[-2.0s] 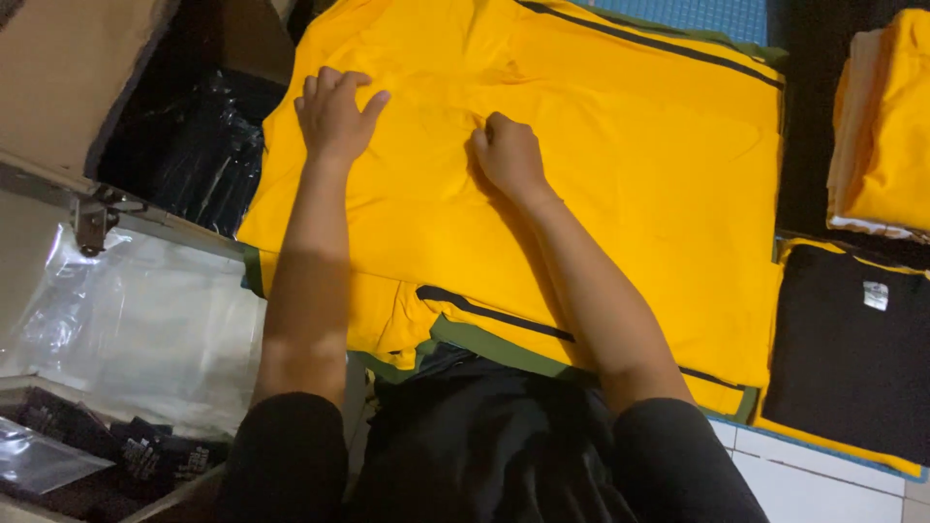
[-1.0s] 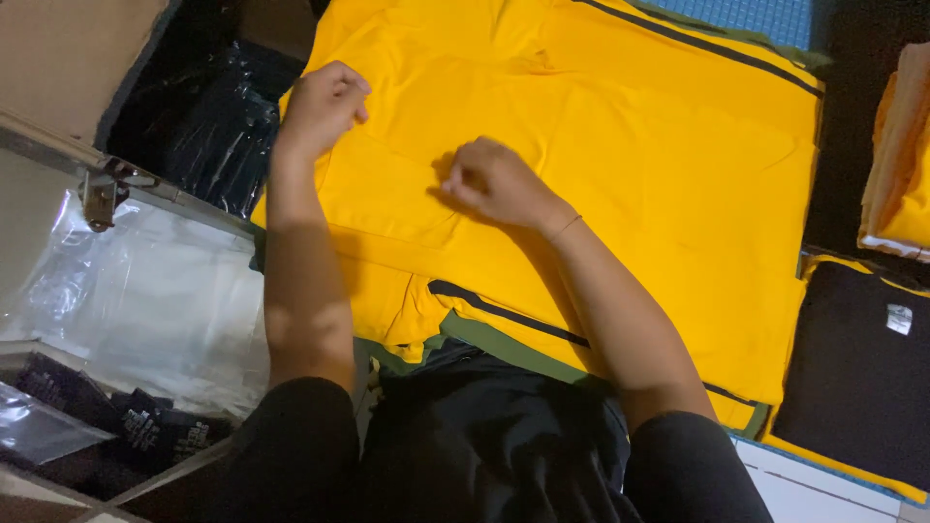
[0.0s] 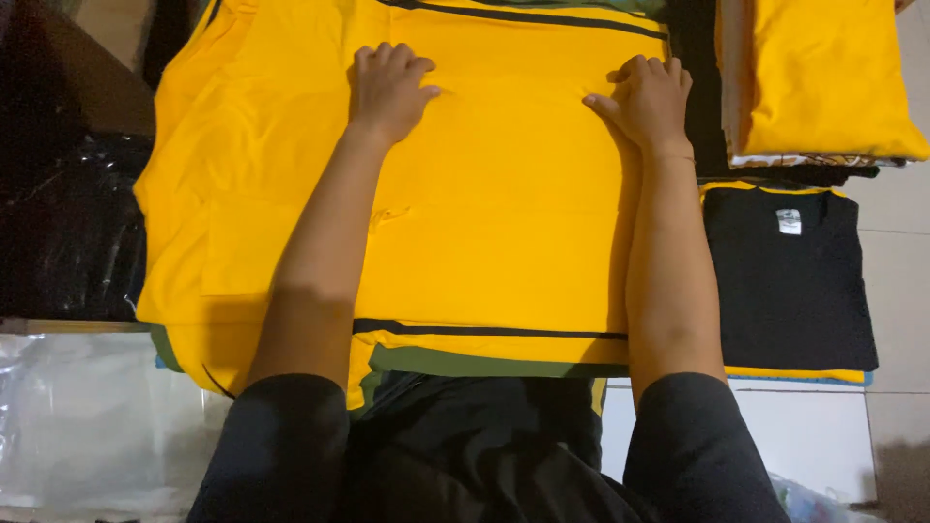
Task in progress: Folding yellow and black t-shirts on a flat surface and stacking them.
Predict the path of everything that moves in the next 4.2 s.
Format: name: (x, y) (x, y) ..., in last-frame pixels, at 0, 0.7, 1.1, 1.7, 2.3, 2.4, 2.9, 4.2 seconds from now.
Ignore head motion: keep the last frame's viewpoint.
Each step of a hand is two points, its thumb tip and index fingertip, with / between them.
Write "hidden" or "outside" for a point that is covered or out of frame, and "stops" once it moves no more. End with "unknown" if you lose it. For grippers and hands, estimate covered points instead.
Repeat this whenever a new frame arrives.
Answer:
yellow t-shirt: (429, 196) (427, 223) (422, 239) (424, 226) (412, 229) (410, 227) (407, 239) (426, 232)
left hand: (436, 89)/(427, 68) (392, 159)/(390, 144) (399, 209)/(395, 210) (179, 143)/(163, 121) (162, 129)/(159, 119) (159, 145)/(160, 130) (127, 162)/(141, 141) (389, 253)/(383, 211)
right hand: (587, 97)/(613, 77) (665, 161)/(667, 157) (654, 214)/(659, 210) (372, 125)/(397, 125) (334, 84)/(333, 68) (333, 77)/(328, 67) (288, 231)/(257, 213) (574, 223)/(576, 175)

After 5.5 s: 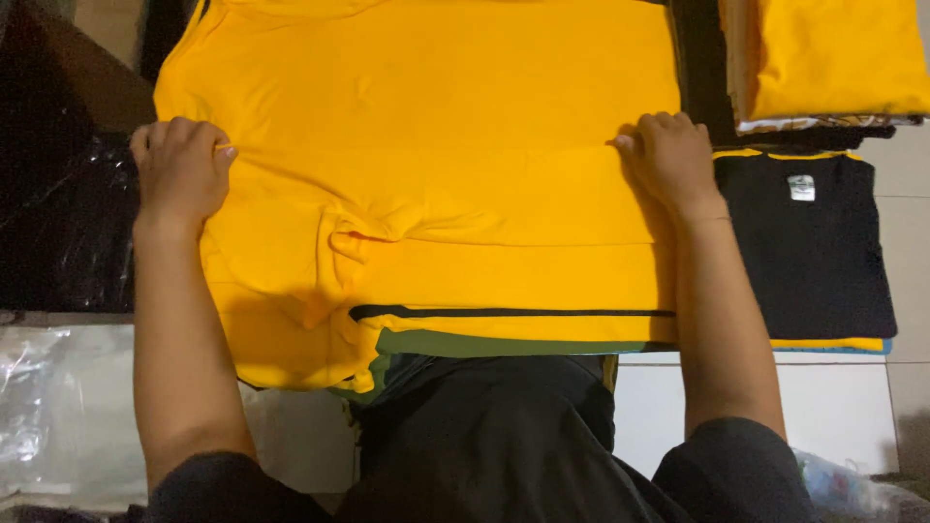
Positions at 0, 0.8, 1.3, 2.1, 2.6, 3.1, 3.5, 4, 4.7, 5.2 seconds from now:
yellow t-shirt: (436, 225) (432, 239) (434, 244) (437, 239) (428, 220) (436, 229) (466, 206) (475, 201) (409, 208) (410, 206)
left hand: (230, 147)/(220, 144) (235, 266)/(263, 241) (205, 285)/(228, 269) (228, 212)/(201, 192) (371, 203)/(365, 160) (555, 235)/(567, 191) (689, 154)/(682, 127) (710, 146)/(711, 131) (458, 148)/(481, 167) (449, 203)/(443, 161)
right hand: (619, 138)/(642, 137) (444, 202)/(427, 158) (343, 251)/(349, 246) (371, 193)/(387, 185) (467, 183)/(476, 141) (686, 180)/(696, 155) (789, 184)/(809, 158) (724, 209)/(723, 200) (535, 193)/(528, 158) (615, 122)/(615, 95)

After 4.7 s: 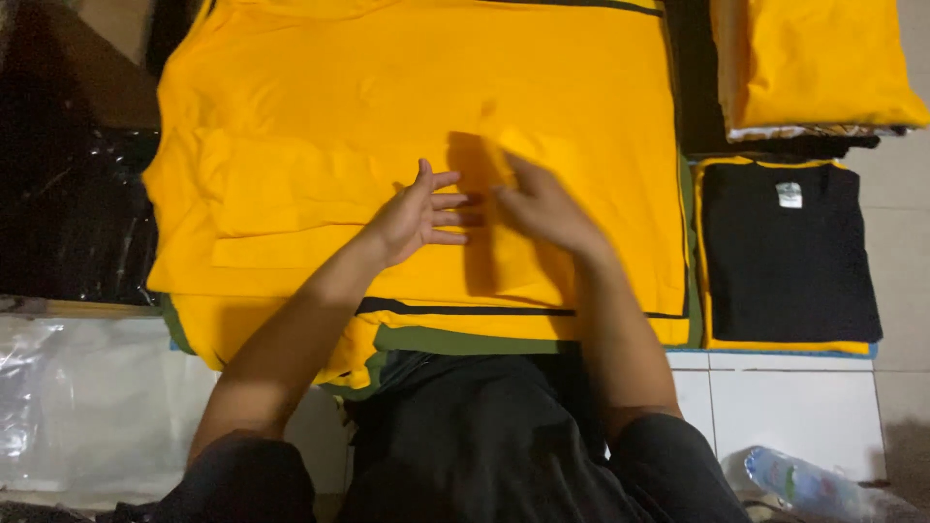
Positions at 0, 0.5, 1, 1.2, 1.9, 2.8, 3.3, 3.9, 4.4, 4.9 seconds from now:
yellow t-shirt: (378, 211) (381, 209) (389, 204) (391, 214) (379, 216) (357, 215) (352, 220) (287, 205) (344, 224) (453, 218)
left hand: (425, 153)/(454, 173) (420, 207)/(417, 166) (390, 198)/(369, 164) (420, 138)/(419, 122) (451, 196)/(434, 155) (382, 284)/(369, 261) (402, 273)/(381, 251) (295, 216)/(296, 186) (466, 245)/(468, 213) (540, 270)/(521, 215)
right hand: (504, 200)/(499, 164) (585, 132)/(586, 106) (529, 147)/(524, 136) (528, 139)/(532, 138) (464, 186)/(476, 150) (515, 244)/(537, 224) (514, 236)/(533, 235) (338, 217)/(331, 204) (529, 190)/(513, 190) (622, 217)/(621, 197)

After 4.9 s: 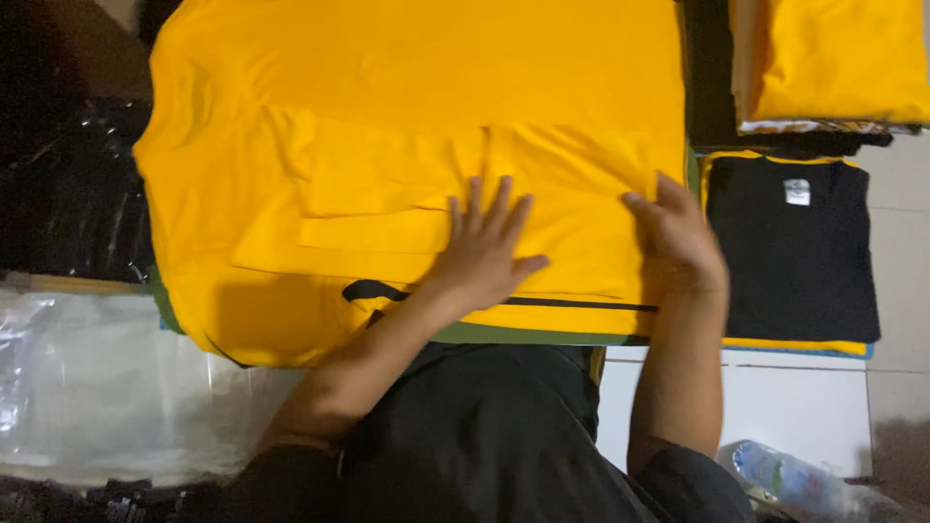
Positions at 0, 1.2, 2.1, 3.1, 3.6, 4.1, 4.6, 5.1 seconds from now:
yellow t-shirt: (458, 203) (473, 204) (448, 197) (471, 129) (472, 124) (481, 128) (479, 134) (483, 138)
left hand: (546, 258)/(528, 202) (411, 192)/(414, 157) (373, 206)/(339, 163) (455, 153)/(477, 143) (398, 118)/(379, 110) (407, 141)/(397, 141) (414, 195)/(405, 183) (409, 193)/(405, 193)
right hand: (630, 206)/(630, 186) (537, 138)/(524, 103) (502, 181)/(515, 139) (527, 162)/(534, 137) (480, 215)/(485, 180) (561, 142)/(565, 144) (560, 162)/(574, 172) (565, 160)/(580, 187)

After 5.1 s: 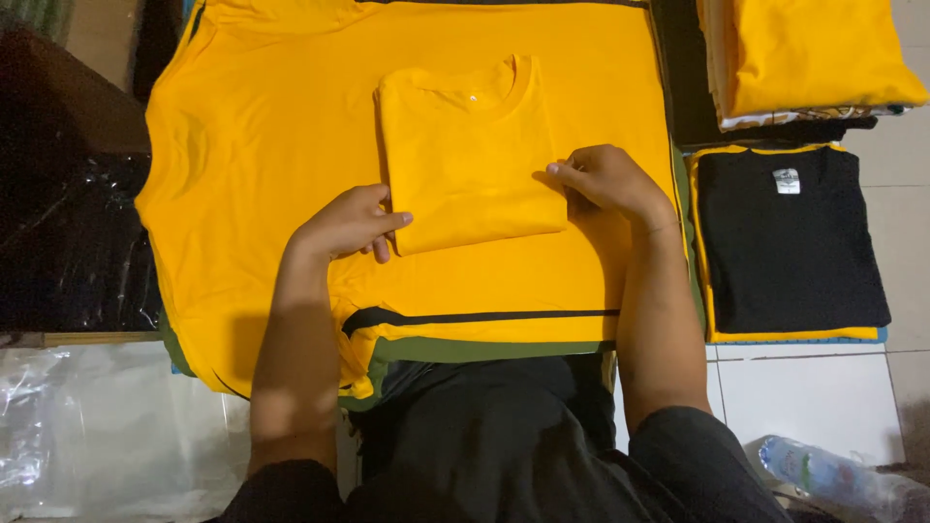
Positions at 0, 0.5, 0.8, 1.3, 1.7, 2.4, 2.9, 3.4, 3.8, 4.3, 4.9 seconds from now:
yellow t-shirt: (469, 157) (472, 149) (473, 148) (465, 151) (461, 146) (463, 157) (459, 158) (521, 190) (779, 218) (791, 234) (803, 236)
yellow t-shirt: (356, 145) (356, 145) (356, 145) (356, 145) (356, 145) (356, 145) (356, 145) (356, 145) (356, 145) (356, 145) (511, 173)
left hand: (402, 216)/(399, 215) (391, 91)/(372, 110) (378, 84)/(367, 99) (412, 203)/(398, 219) (401, 208)/(369, 186) (449, 121)/(415, 79) (406, 153)/(374, 146) (495, 211)/(489, 186) (752, 263)/(748, 218) (685, 297)/(696, 260) (501, 304)/(490, 296)
right hand: (551, 171)/(569, 196) (534, 80)/(544, 80) (534, 62)/(539, 61) (532, 182)/(562, 196) (546, 181)/(565, 173) (486, 112)/(502, 59) (516, 143)/(546, 124) (608, 182)/(625, 168) (916, 239)/outside (768, 243)/(820, 213) (633, 264)/(639, 245)

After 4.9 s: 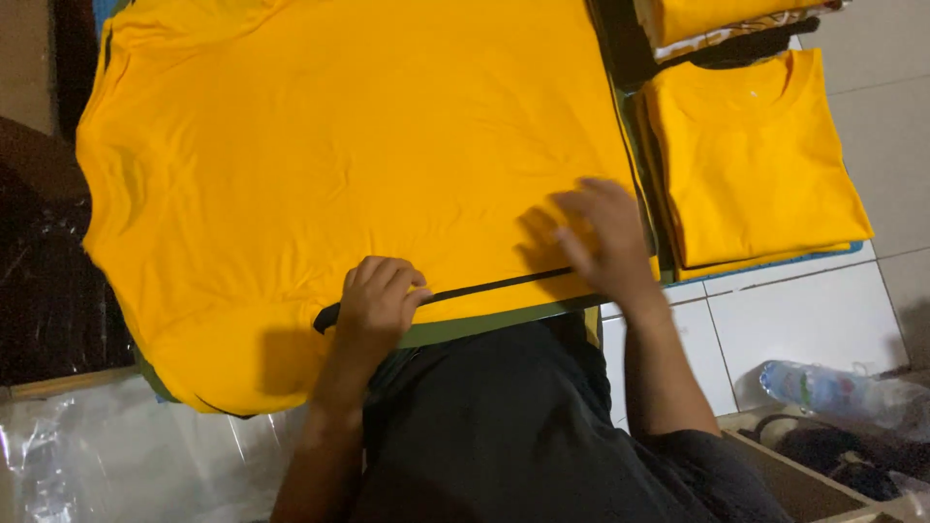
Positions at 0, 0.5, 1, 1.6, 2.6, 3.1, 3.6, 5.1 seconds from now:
yellow t-shirt: (371, 153) (364, 142) (360, 161) (344, 154) (344, 92) (343, 93) (348, 102) (360, 169)
left hand: (434, 286)/(423, 280) (409, 271)/(404, 281) (313, 320)/(284, 298) (229, 330)/(229, 322) outside (28, 200)/(45, 195) (68, 247)/(76, 256) (86, 320)/(60, 320)
right hand: (561, 225)/(562, 204) (483, 278)/(471, 233) (638, 231)/(618, 201) (640, 253)/(598, 222) (595, 8)/(605, 6) (586, 94)/(599, 48) (591, 135)/(602, 91) (608, 226)/(630, 197)

